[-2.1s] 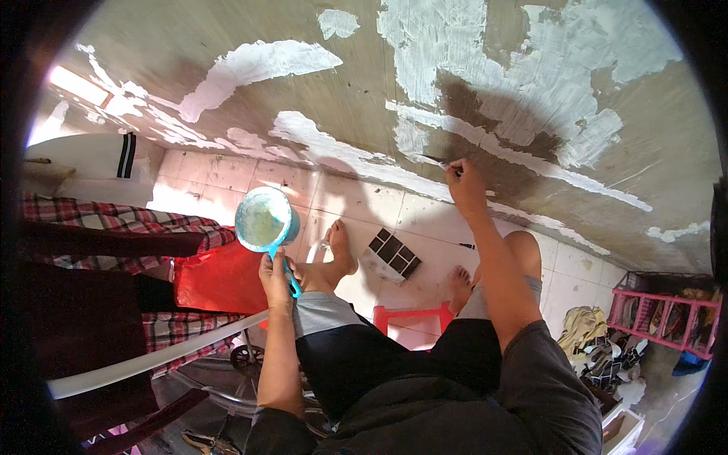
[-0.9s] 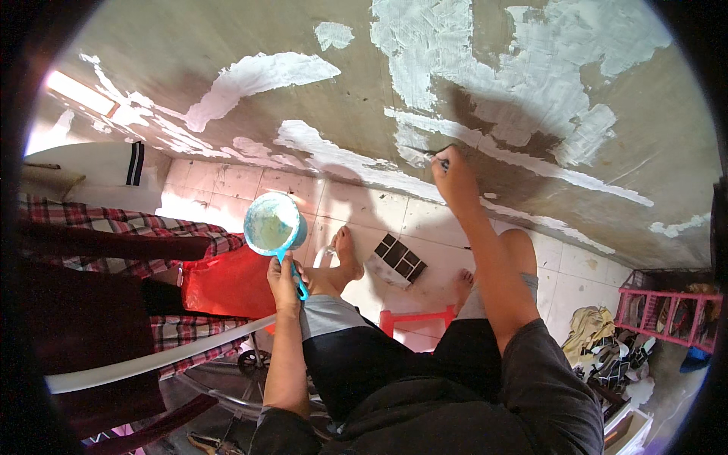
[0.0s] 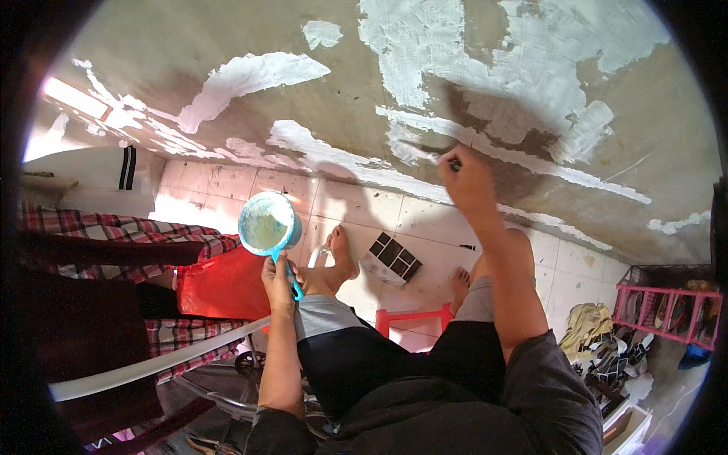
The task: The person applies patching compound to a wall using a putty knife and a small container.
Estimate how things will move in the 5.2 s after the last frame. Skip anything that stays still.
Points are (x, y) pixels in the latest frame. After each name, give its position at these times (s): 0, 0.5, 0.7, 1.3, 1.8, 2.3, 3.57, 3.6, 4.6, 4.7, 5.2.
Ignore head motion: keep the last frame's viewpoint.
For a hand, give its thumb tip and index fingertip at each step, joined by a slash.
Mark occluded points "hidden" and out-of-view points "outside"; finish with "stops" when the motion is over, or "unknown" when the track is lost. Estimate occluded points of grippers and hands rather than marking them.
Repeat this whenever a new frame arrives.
putty knife: (430, 154) (433, 155) (417, 169) (422, 173) (433, 180) (432, 178) (441, 172) (439, 171) (428, 182) (427, 183) (436, 154)
right hand: (440, 162)/(447, 164) (442, 165)/(448, 164) (429, 172)/(433, 171) (433, 176)/(438, 175) (439, 183)/(442, 182) (440, 181)/(443, 179) (453, 182)/(457, 173) (454, 182)/(458, 173) (443, 188)/(441, 179) (441, 189)/(437, 181) (457, 164)/(456, 151)

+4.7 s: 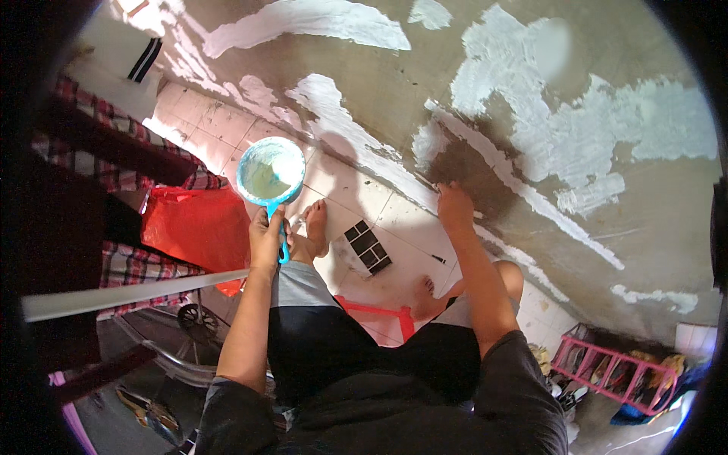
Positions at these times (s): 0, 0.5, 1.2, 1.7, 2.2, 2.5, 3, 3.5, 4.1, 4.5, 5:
putty knife: (431, 185) (457, 162) (457, 142) (437, 152) (437, 161) (460, 139) (474, 143) (468, 160) (453, 172) (446, 166) (433, 179)
right hand: (443, 195)/(441, 187) (473, 178)/(476, 166) (478, 159)/(479, 146) (452, 161)/(451, 151) (452, 170)/(453, 159) (478, 161)/(479, 148) (495, 161)/(493, 147) (486, 171)/(486, 160) (469, 182)/(467, 172) (463, 184)/(463, 173) (446, 192)/(444, 181)

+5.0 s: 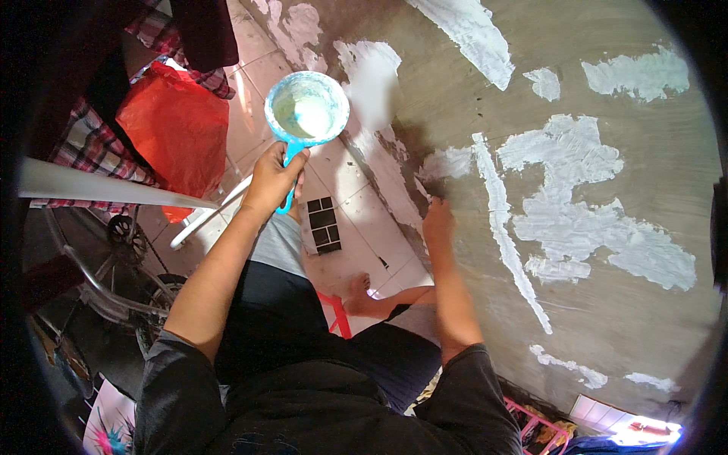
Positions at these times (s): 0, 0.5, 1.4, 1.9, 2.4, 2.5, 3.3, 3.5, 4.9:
putty knife: (425, 193) (434, 194) (459, 178) (465, 164) (455, 184) (463, 177) (459, 173) (493, 170) (491, 203)
right hand: (432, 210)/(434, 200) (444, 213)/(443, 201) (468, 198)/(470, 187) (481, 181)/(481, 172) (464, 197)/(465, 189) (477, 192)/(477, 183) (474, 186)/(475, 178) (505, 186)/(505, 176) (509, 224)/(512, 215)

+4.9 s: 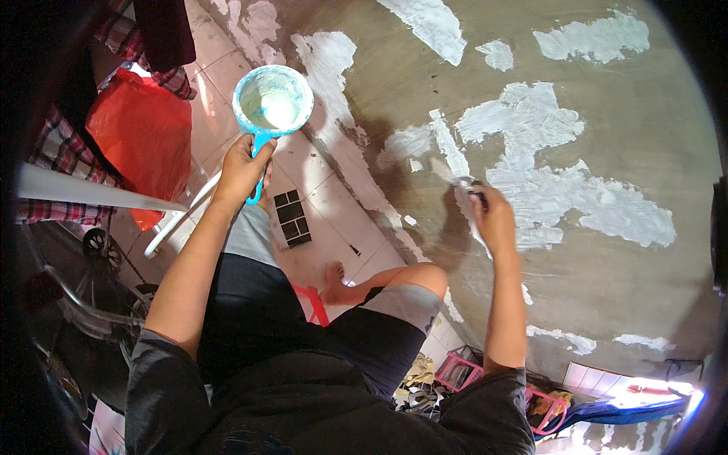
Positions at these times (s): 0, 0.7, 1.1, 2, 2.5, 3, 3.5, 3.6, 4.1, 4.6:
putty knife: (455, 179) (446, 170) (448, 172) (442, 188) (447, 199) (448, 182) (445, 178) (446, 185) (442, 201) (418, 192)
right hand: (475, 197)/(477, 189) (461, 187)/(462, 179) (467, 185)/(469, 179) (460, 210)/(463, 202) (466, 223)/(465, 215) (460, 209)/(464, 197) (451, 208)/(458, 206) (453, 211)/(459, 209) (446, 225)/(453, 225) (422, 213)/(426, 208)

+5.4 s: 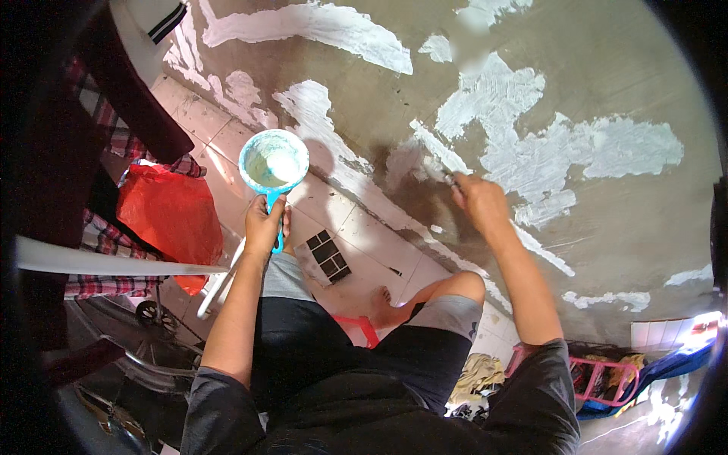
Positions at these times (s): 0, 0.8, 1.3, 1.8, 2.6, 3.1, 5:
blue plastic dipper of compound: (273, 164) (273, 164) (275, 164) (273, 165) (275, 164) (275, 164) (292, 166)
putty knife: (444, 176) (446, 165) (465, 166) (454, 168) (443, 180) (436, 197) (460, 128)
right hand: (457, 189)/(462, 185) (460, 177)/(466, 171) (481, 175)/(485, 167) (470, 178)/(475, 172) (459, 195)/(463, 187) (450, 209)/(453, 201) (455, 160)/(445, 163)

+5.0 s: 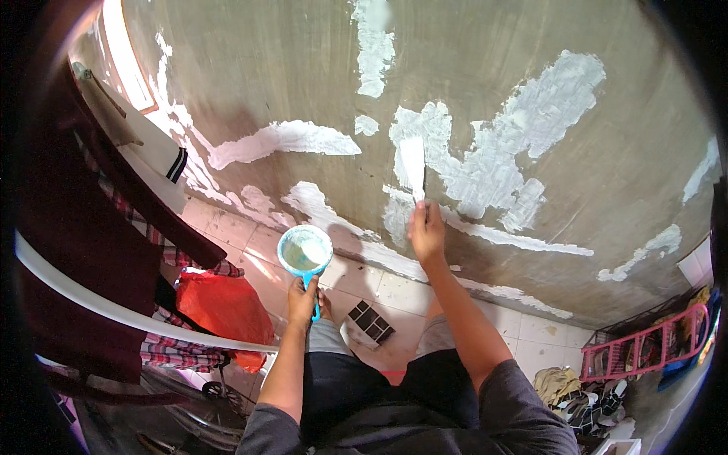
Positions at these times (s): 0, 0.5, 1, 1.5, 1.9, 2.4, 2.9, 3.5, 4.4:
blue plastic dipper of compound: (305, 253) (300, 252) (301, 251) (299, 251) (293, 253) (293, 253) (295, 253) (307, 256) (395, 301)
putty knife: (415, 176) (404, 189) (413, 186) (410, 172) (403, 165) (419, 204) (434, 181) (396, 247) (411, 297)
left hand: (316, 276)/(315, 283) (311, 276)/(310, 283) (312, 275)/(311, 283) (310, 275)/(309, 282) (304, 277)/(305, 284) (304, 278)/(304, 284) (306, 277)/(306, 285) (312, 281)/(312, 290) (387, 321)/(375, 322)
right hand: (421, 204)/(416, 210) (403, 214)/(399, 220) (408, 213)/(403, 221) (404, 199)/(403, 205) (400, 196)/(397, 203) (414, 230)/(406, 239) (429, 212)/(422, 220) (409, 273)/(408, 274) (422, 310)/(425, 303)

